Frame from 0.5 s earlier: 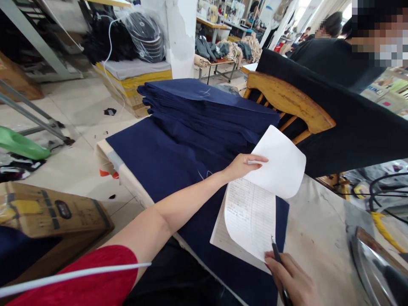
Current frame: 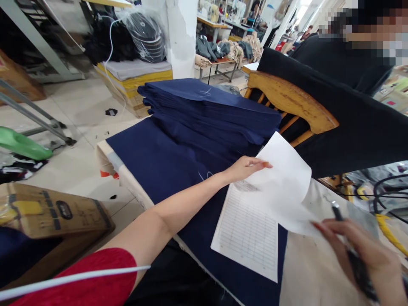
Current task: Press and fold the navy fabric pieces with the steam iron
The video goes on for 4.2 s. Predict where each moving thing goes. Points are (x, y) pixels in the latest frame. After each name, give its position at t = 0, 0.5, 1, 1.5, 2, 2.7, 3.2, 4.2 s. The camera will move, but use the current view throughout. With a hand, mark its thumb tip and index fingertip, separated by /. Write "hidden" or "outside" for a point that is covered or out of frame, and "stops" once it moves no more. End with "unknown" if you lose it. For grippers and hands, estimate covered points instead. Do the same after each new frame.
white paper notepad: (256, 207) (260, 201) (258, 196) (256, 196) (256, 197) (257, 199) stops
black pen: (352, 253) (327, 224) (280, 206) (280, 204) (280, 207) (283, 217) (282, 225) (284, 250)
left hand: (268, 165)/(272, 168) (265, 161)/(261, 167) (266, 157)/(266, 162) (266, 158)/(265, 163) stops
right hand: (316, 229)/(317, 229) (320, 220)/(327, 200) (265, 192)/(266, 190) (265, 191)/(265, 190) (265, 195)/(264, 193) (266, 203)/(264, 202) (264, 212)/(263, 210) (264, 233)/(262, 230)

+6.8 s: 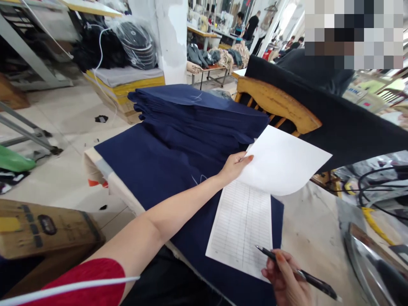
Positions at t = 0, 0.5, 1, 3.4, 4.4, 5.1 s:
white paper notepad: (254, 202) (246, 225) (245, 213) (249, 207) stops
black pen: (298, 273) (329, 282) (316, 271) hidden (272, 290) (272, 287)
left hand: (255, 157)/(254, 163) (256, 193)/(255, 198) (254, 171)/(263, 168) (253, 164)/(252, 167) (252, 162)/(253, 165) (251, 161)/(252, 164)
right hand: (277, 255)/(273, 254) (330, 281)/(335, 285) (307, 259)/(311, 261) unknown

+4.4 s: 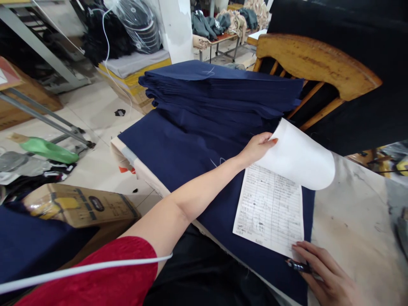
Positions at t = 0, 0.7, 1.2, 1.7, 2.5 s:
black pen: (301, 267) (301, 264) (325, 265) (332, 252) (319, 235)
right hand: (301, 267)/(295, 250) (300, 265)/(295, 247) (313, 264)/(309, 253) (319, 245)/(306, 242) (301, 231)/(301, 231)

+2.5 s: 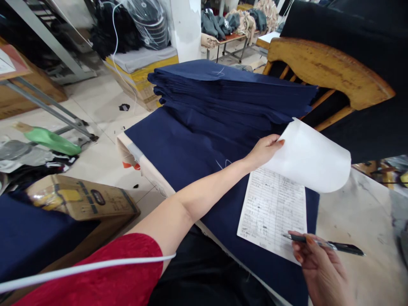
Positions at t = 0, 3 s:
white paper notepad: (280, 192) outside
left hand: (285, 141)/(286, 145) (386, 264)/(375, 243)
right hand: (306, 238)/(305, 238) outside

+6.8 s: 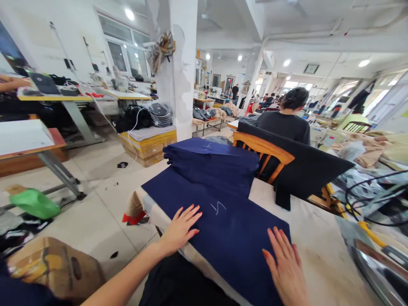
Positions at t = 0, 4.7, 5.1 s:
right hand: (266, 258)/(270, 237) outside outside

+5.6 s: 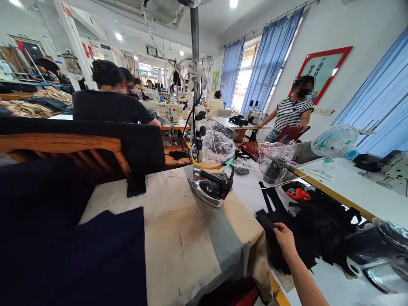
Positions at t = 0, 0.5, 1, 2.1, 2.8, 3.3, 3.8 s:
dark gray interfacing strip: (266, 222) (229, 227) (138, 253) outside outside outside outside
right hand: (272, 223)/(273, 224) (228, 223)/(229, 225) (118, 258)/(131, 244) (122, 295)/(141, 286) outside outside/(159, 289) unknown

